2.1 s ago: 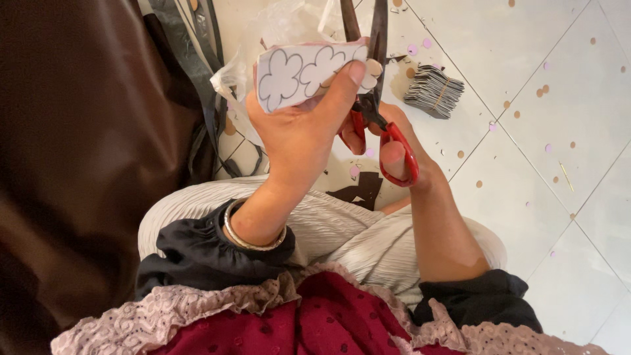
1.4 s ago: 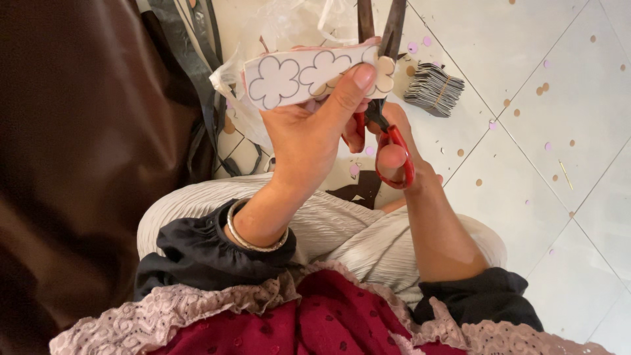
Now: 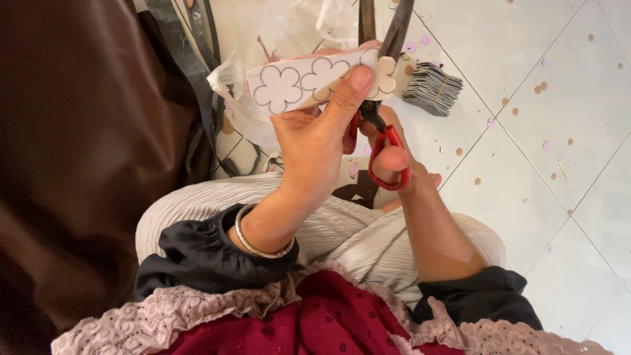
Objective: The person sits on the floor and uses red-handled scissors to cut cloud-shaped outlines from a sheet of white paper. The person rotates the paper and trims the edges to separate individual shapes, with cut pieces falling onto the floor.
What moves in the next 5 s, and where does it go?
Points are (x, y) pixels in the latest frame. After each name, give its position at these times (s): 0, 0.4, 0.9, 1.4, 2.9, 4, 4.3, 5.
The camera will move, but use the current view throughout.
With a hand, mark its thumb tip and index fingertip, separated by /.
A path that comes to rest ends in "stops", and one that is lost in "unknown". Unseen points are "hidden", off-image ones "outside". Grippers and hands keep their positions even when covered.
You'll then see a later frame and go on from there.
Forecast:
red-handled scissors: (370, 110) (374, 108) (374, 110) (375, 107) (382, 116) (379, 114) (380, 116) (374, 116)
white paper strip with cloud outlines: (319, 80) (318, 71) (317, 69) (312, 56) (312, 62) (322, 44) (323, 47) (323, 50)
left hand: (363, 73)/(370, 61) (358, 73)/(365, 75) (358, 76)/(369, 70) (350, 64)/(359, 51) (354, 80)/(357, 79) (357, 79)/(340, 53) (355, 89)/(337, 52) (347, 83)/(333, 48)
right hand: (372, 137)/(357, 133) (394, 142)/(369, 134) (378, 128)/(363, 133) (386, 132)/(366, 140) (389, 134)/(356, 137) (426, 170)/(362, 141) (419, 165)/(358, 132) (413, 171)/(357, 138)

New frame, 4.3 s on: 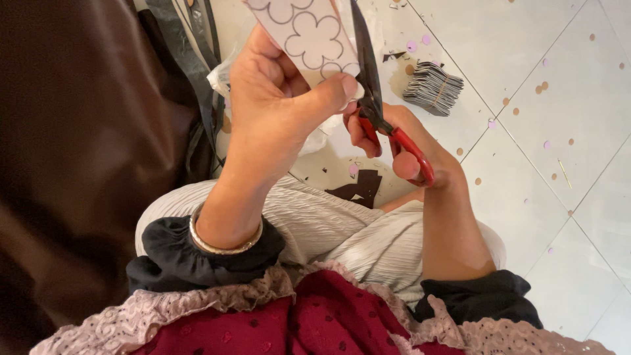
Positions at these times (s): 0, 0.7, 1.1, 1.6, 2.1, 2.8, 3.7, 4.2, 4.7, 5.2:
red-handled scissors: (373, 110) (367, 110) (366, 112) (359, 103) (348, 101) (351, 93) (364, 102) (358, 100) (353, 102) (352, 100)
white paper strip with cloud outlines: (313, 38) (313, 42) (310, 43) (312, 31) (297, 32) (276, 21) (281, 27) (276, 24) (276, 24) (288, 30)
left hand: (346, 82)/(327, 43) (338, 76)/(323, 40) (336, 76)/(320, 46) (318, 48)/(315, 35) (320, 55)/(311, 36) (304, 32)/(299, 21) (303, 48)/(300, 35) (301, 40)/(298, 25) (300, 41)/(295, 30) (311, 51)/(306, 44)
right hand: (412, 160)/(352, 128) (405, 166)/(351, 134) (398, 164)/(361, 140) (388, 141)/(337, 130) (370, 135)/(340, 134) (368, 113)/(335, 123) (377, 132)/(362, 133) (371, 124)/(357, 134) (377, 127)/(354, 140) (385, 128)/(337, 133)

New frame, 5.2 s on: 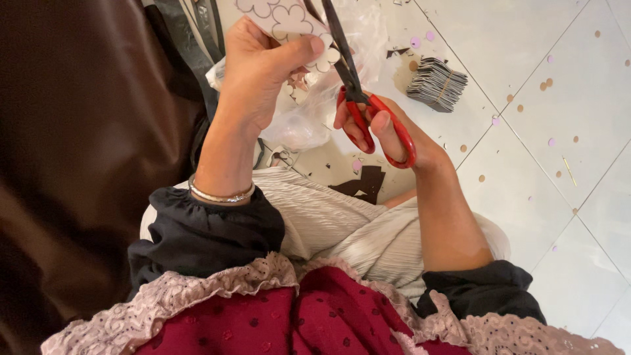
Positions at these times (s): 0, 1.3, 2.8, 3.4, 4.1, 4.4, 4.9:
red-handled scissors: (355, 91) (369, 74) (343, 82) (350, 76) (357, 83) stops
white paper strip with cloud outlines: (290, 21) (293, 11) outside outside outside outside outside
left hand: (314, 42)/(308, 35) (305, 28)/(307, 25) outside outside outside outside outside
right hand: (388, 117)/(341, 125) (403, 98)/(341, 99) (330, 121)/(337, 110) (342, 107)/(340, 111) (343, 124)/(359, 121) stops

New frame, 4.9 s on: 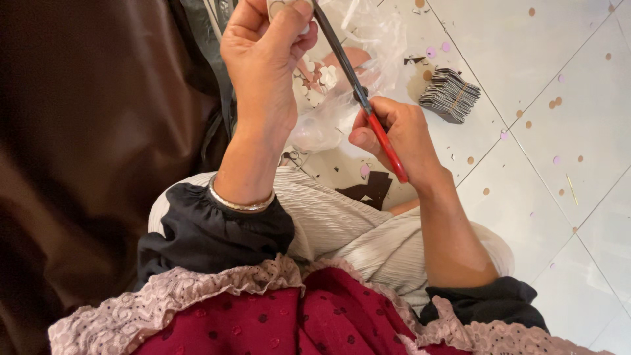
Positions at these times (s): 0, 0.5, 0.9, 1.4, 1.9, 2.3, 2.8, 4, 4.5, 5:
red-handled scissors: (363, 98) (363, 96) (367, 96) (373, 89) (371, 91) (372, 91) (380, 95) (382, 90) (380, 105) (379, 97)
white paper strip with cloud outlines: (283, 6) (285, 6) (287, 7) (327, 15) (341, 20) (343, 22) (358, 24) (377, 18) (383, 46) (387, 39)
left hand: (298, 2)/(289, 11) (297, 2)/(294, 10) (299, 7)/(290, 12) (336, 33)/(329, 7) (346, 47)/outside (348, 49)/(340, 6) (350, 61)/(342, 11) (355, 60)/(341, 2) (345, 79)/outside (340, 50)/outside
right hand: (344, 139)/(363, 134) (349, 137)/(363, 135) (353, 137)/(372, 135) (360, 135)/(370, 121) (374, 138)/(358, 118) (377, 130)/(356, 116) (402, 146)/(375, 124) (408, 137)/(384, 124) (410, 160)/(382, 136) (408, 141)/(382, 130)

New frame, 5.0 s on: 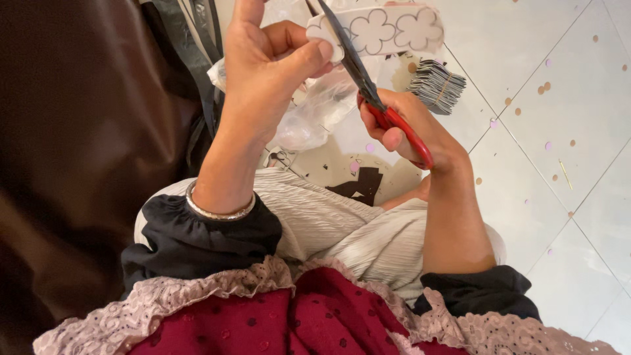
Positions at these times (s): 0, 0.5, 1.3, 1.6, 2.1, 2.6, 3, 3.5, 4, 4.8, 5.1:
red-handled scissors: (369, 92) (370, 102) (373, 88) (368, 86) (365, 87) (363, 88) (369, 90) (360, 86) (360, 74) (367, 83) (366, 89)
white paper strip with cloud outlines: (374, 32) (371, 57) (361, 12) (353, 8) (340, 9) (341, 7) (347, 8) outside outside outside outside
left hand: (326, 44)/outside (324, 58)/outside (333, 39)/(324, 19) (332, 27)/(323, 16) (334, 31)/(326, 32) (338, 31)/(332, 36) (348, 37)/(339, 43) (343, 36)/(330, 43) (343, 23)/(327, 23) (348, 36)/(338, 36) (347, 35)/(338, 35)
right hand: (399, 135)/(374, 125) (412, 145)/(375, 136) (410, 128)/(364, 118) (401, 124)/(353, 116) (399, 125)/(347, 117) (404, 128)/(343, 119) (405, 141)/(361, 127) (392, 138)/(357, 123) (377, 118)/(346, 105) (402, 127)/(354, 123) (408, 132)/(356, 130)

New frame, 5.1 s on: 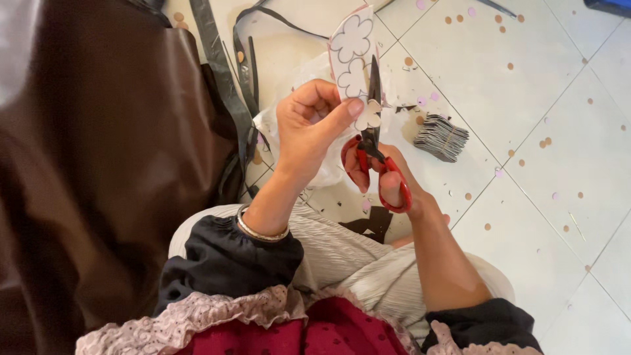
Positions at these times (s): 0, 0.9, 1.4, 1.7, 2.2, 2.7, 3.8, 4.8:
red-handled scissors: (370, 145) (388, 157) (387, 156) (391, 157) (396, 158) (397, 159) (401, 157) (394, 142)
white paper strip with cloud outlines: (353, 69) (375, 92) (382, 88) (385, 87) (389, 89) (392, 91) (395, 96) (419, 94)
left hand: (355, 104)/(348, 104) (370, 123)/(357, 125) (373, 119)/(360, 115) (378, 119)/(362, 121) (384, 118)/(373, 120) (385, 122)/(373, 123) (383, 128)/(371, 126) (380, 110)/(378, 106)
right hand: (401, 181)/(362, 177) (363, 166)/(357, 162) (369, 166)/(359, 165) (382, 176)/(368, 172) (392, 187)/(371, 170) (378, 165)/(374, 173) (434, 195)/(376, 169) (426, 188)/(372, 162)

